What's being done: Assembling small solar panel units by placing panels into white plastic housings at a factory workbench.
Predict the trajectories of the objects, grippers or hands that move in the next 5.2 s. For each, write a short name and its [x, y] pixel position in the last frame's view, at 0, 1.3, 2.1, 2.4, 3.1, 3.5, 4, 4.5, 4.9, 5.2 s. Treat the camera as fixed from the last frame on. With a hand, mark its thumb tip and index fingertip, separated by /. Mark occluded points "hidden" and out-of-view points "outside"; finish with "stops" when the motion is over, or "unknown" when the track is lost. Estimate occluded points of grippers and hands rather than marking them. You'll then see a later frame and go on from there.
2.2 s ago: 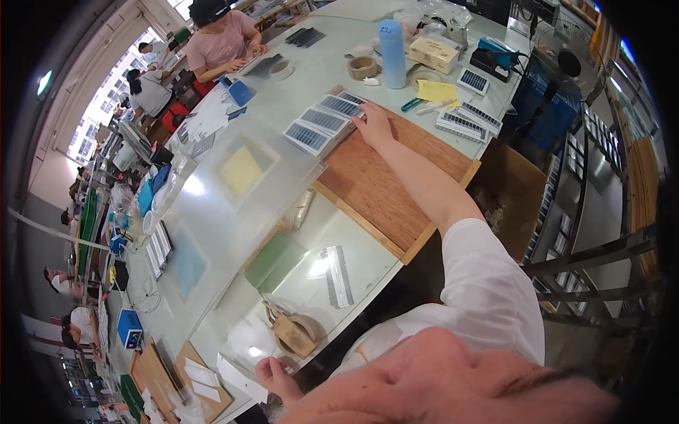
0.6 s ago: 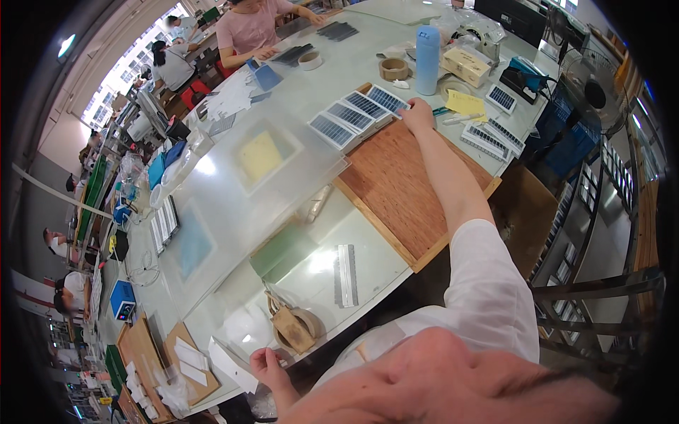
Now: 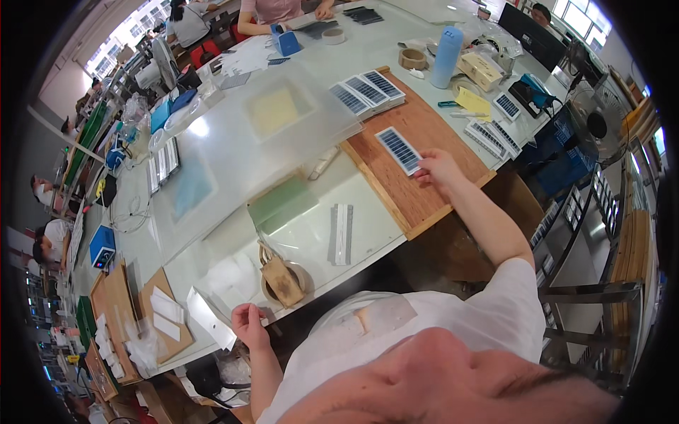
small solar panel with white border: [400, 151] [366, 153] stops
clear glass plate: hidden hidden [283, 198] [281, 202] [311, 303] [275, 296] [282, 282] [290, 281] stops
translucent film sheet: hidden hidden [230, 281] [230, 279] [239, 282] [258, 301] [279, 278] [289, 280] stops
left hand: [252, 307]/[250, 307] [261, 304]/[257, 304] [257, 287]/[252, 283] [252, 288]/[253, 287] [228, 289]/[231, 287] [261, 308]/[257, 302] [259, 265]/[264, 266] [275, 270]/[270, 273] [274, 268]/[271, 272] [273, 274]/[260, 271]
right hand: [421, 160]/[418, 155] [332, 213]/[326, 194] [311, 182]/[310, 180] [309, 186]/[308, 184] [321, 285]/[318, 274] [280, 291]/[275, 286] [295, 287]/[293, 275] [306, 289]/[312, 279] [306, 289]/[311, 280] [315, 276]/[318, 256]

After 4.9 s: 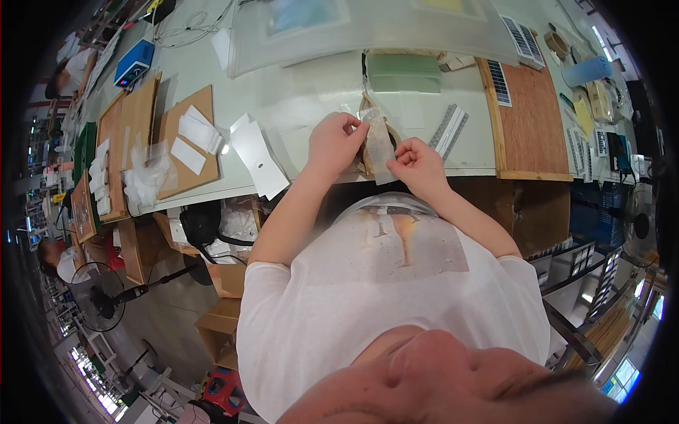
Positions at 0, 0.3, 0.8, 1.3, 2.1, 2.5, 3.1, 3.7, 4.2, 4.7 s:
solar cell strip, grey back and blue front: [450, 130] [450, 130] [446, 137] [446, 136] [377, 143] stops
left hand: [366, 127]/[356, 129] [364, 133]/[349, 123] [373, 189]/[378, 181] [370, 187]/[371, 180] stops
right hand: [389, 165]/[398, 158] [403, 156]/[413, 139] [449, 130]/[463, 111] [446, 114]/[448, 105] [370, 114]/[369, 108] [369, 115]/[369, 110] [370, 117]/[370, 110] [377, 114]/[375, 104] [389, 111]/[380, 106] [389, 112]/[380, 108]

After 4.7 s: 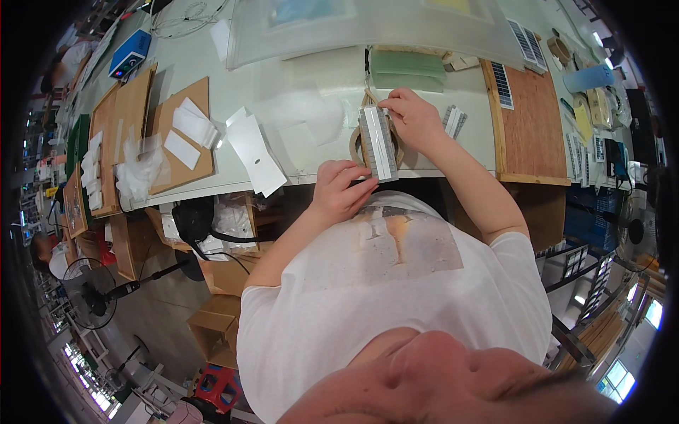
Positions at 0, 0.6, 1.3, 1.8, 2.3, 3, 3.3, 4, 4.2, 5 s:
solar cell strip, grey back and blue front: [379, 144] [377, 140] [377, 140] hidden hidden hidden hidden [370, 155] [375, 159] [379, 164]
white backing sheet with hole: [257, 155] [257, 155] [299, 123] [375, 134] [377, 141] [376, 142] [379, 140] [370, 155] [375, 159] [379, 163]
left hand: [368, 189]/[374, 182] [287, 177]/[266, 166] [300, 164]/[297, 158] [361, 124]/[356, 126] [366, 133]/[356, 135] [367, 133]/[362, 127] [363, 137]/[367, 127] [339, 162]/[336, 152] [341, 168]/[340, 158] [348, 173]/[348, 160]
right hand: [392, 111]/[382, 105] [412, 112]/[403, 104] [379, 155]/[373, 144] [388, 167]/[390, 154] [390, 171]/[403, 167] [393, 176]/[399, 164] [401, 184]/[396, 170] [420, 148]/[409, 146] [422, 149]/[408, 151] [426, 155]/[415, 162]

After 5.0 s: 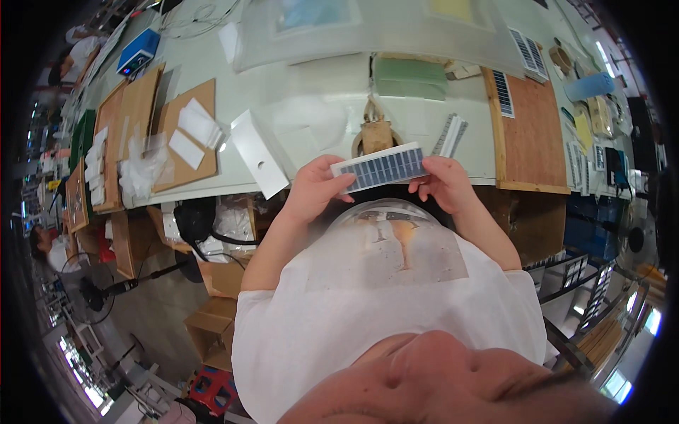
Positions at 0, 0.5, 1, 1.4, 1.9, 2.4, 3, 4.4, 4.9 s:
clear glass plate: [380, 169] [376, 166] [376, 166] [370, 164] [373, 155] [399, 159] [505, 96] hidden hidden
solar cell strip, grey back and blue front: [380, 169] [375, 167] [376, 166] [371, 163] [374, 154] [404, 159] [506, 95] stops
white backing sheet with hole: [380, 167] [376, 166] [376, 166] [370, 164] [373, 155] [399, 159] [505, 96] hidden hidden
clear glass plate: hidden hidden hidden hidden hidden hidden hidden [407, 72] [389, 177]
translucent film sheet: hidden hidden hidden hidden hidden hidden hidden [315, 124] [308, 149]
left hand: [349, 177]/[349, 164] [349, 171]/[354, 157] [347, 166]/[353, 154] [341, 165]/[340, 151] [345, 158]/[335, 153] [361, 158]/[349, 155] [332, 154]/[325, 142] [327, 147]/[325, 146] [310, 137]/[312, 136]
right hand: [426, 160]/[415, 168] [417, 159]/[410, 168] [415, 159]/[410, 168] [421, 157]/[417, 148] [410, 150]/[414, 139] [433, 156]/[429, 146] [513, 110]/[512, 108] [437, 87]/[436, 82] [398, 173]/[399, 161]

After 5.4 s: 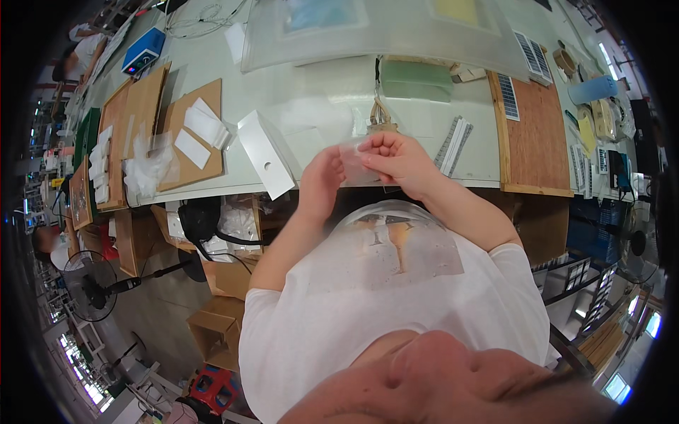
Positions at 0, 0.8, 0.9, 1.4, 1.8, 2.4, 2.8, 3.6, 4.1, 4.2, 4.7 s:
translucent film sheet: [358, 161] [389, 153] [388, 154] [387, 153] [387, 149] [387, 149] [387, 149] hidden hidden hidden hidden
solar cell strip, grey back and blue front: [454, 146] [454, 146] [454, 146] [454, 146] [454, 146] [455, 149] [457, 149] [388, 154] stops
left hand: [336, 155]/[350, 153] [378, 142]/[366, 143] [376, 141]/[365, 142] [376, 140]/[365, 142] [377, 142]/[362, 137] [387, 193]/[391, 185] [384, 194]/[387, 189] [374, 199]/[379, 192] stops
right hand: [365, 158]/[361, 149] [400, 175]/[407, 162] [398, 174]/[406, 163] [395, 176]/[405, 165] [411, 165]/[421, 149] [457, 141]/[473, 125] [465, 132]/[477, 123] [387, 124]/[388, 117] [384, 123]/[384, 118] stops

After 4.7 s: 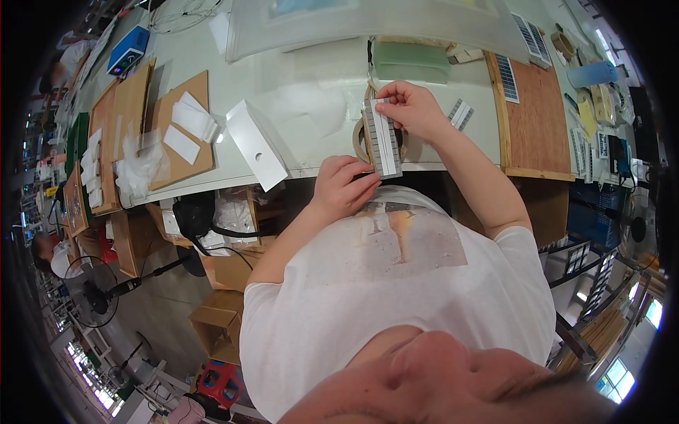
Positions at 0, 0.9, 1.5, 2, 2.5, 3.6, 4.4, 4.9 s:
right hand: [378, 107]/[378, 101] [377, 110]/[378, 102] [399, 104]/[390, 99] [397, 107]/[390, 100] [398, 107]/[389, 100] [411, 110]/[402, 102] [413, 113]/[409, 106] [409, 116]/[406, 107]

